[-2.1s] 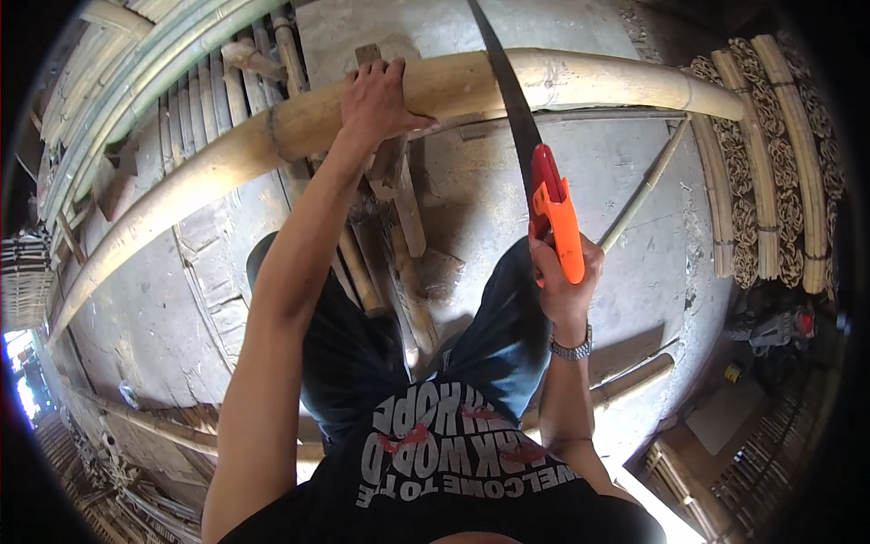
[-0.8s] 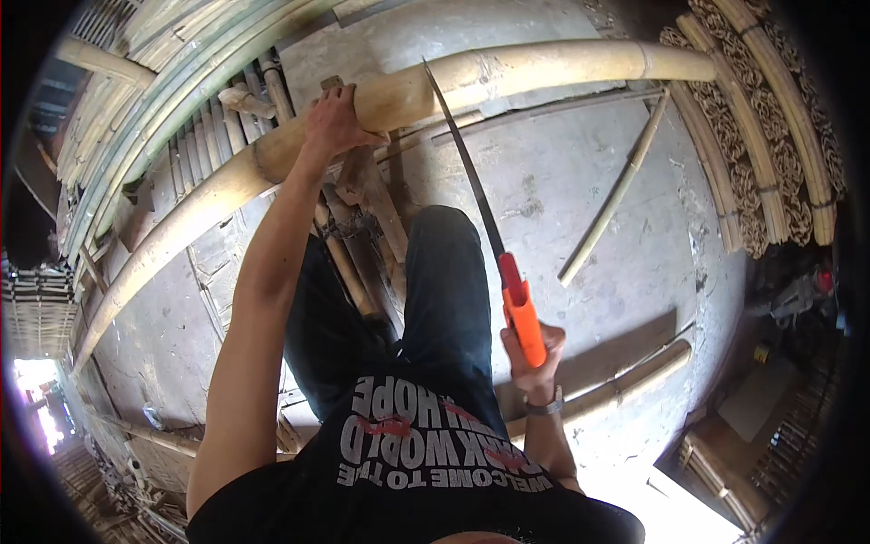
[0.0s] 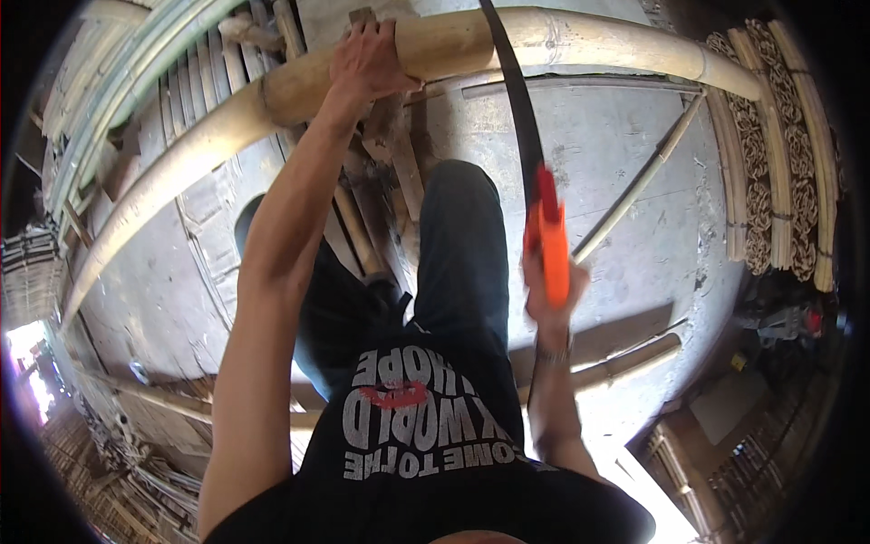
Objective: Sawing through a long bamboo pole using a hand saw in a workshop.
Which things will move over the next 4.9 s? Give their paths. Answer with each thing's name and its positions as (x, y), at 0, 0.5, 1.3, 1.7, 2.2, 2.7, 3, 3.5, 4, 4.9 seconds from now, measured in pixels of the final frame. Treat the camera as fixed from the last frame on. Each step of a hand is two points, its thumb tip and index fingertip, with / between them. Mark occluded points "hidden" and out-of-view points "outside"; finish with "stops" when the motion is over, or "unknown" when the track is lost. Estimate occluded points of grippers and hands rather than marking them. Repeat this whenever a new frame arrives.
hand saw with orange and red handle: (537, 166) (542, 215) (518, 73) (527, 43) outside (497, 8) (515, 21) (514, 37) (498, 34) (544, 105)
right hand: (531, 243)/(533, 240) (543, 273)/(550, 258) (516, 144)/(521, 148) (567, 98)/(567, 114) outside (543, 1)/(551, 31) (559, 26)/(560, 54) (567, 52)/(565, 83) (544, 42)/(552, 80) (583, 135)/(573, 189)

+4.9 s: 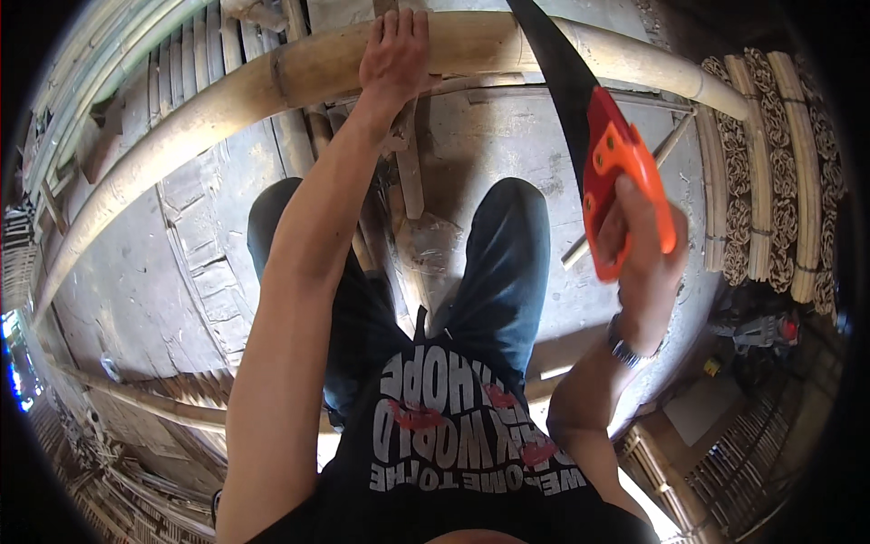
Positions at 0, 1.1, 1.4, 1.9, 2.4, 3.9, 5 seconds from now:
hand saw with orange and red handle: (590, 120) (582, 104) (581, 115) (588, 119) (592, 177) (578, 194) (668, 121)
right hand: (625, 151)/(608, 201) (610, 172)/(596, 204) (602, 192)/(589, 219) (612, 189)/(600, 212) (598, 260)/(591, 264) (564, 290)/(568, 303) (672, 265)/(658, 280)

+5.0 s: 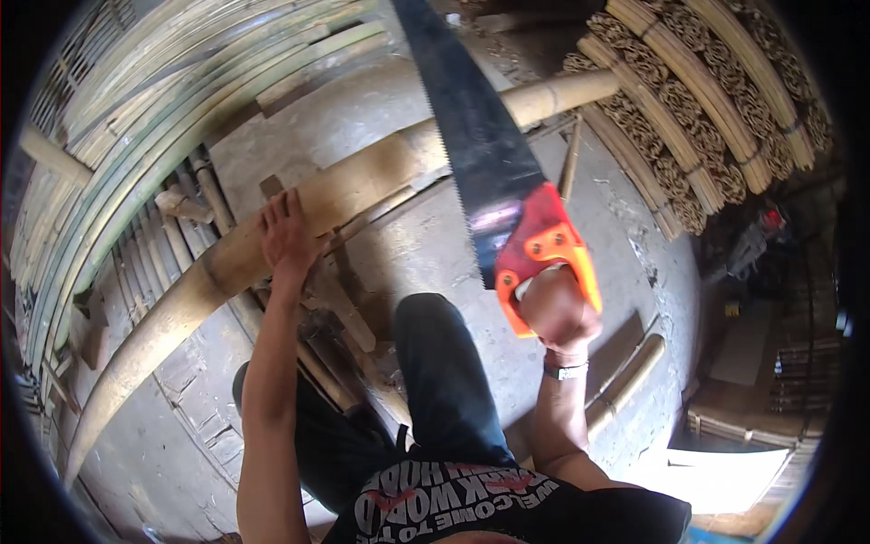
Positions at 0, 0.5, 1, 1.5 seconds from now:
hand saw with orange and red handle: (495, 170) (494, 151) (531, 159) (549, 165)
right hand: (560, 288)/(559, 306) (582, 279)/(574, 300) (589, 280)/(580, 300) (592, 287)/(582, 307)

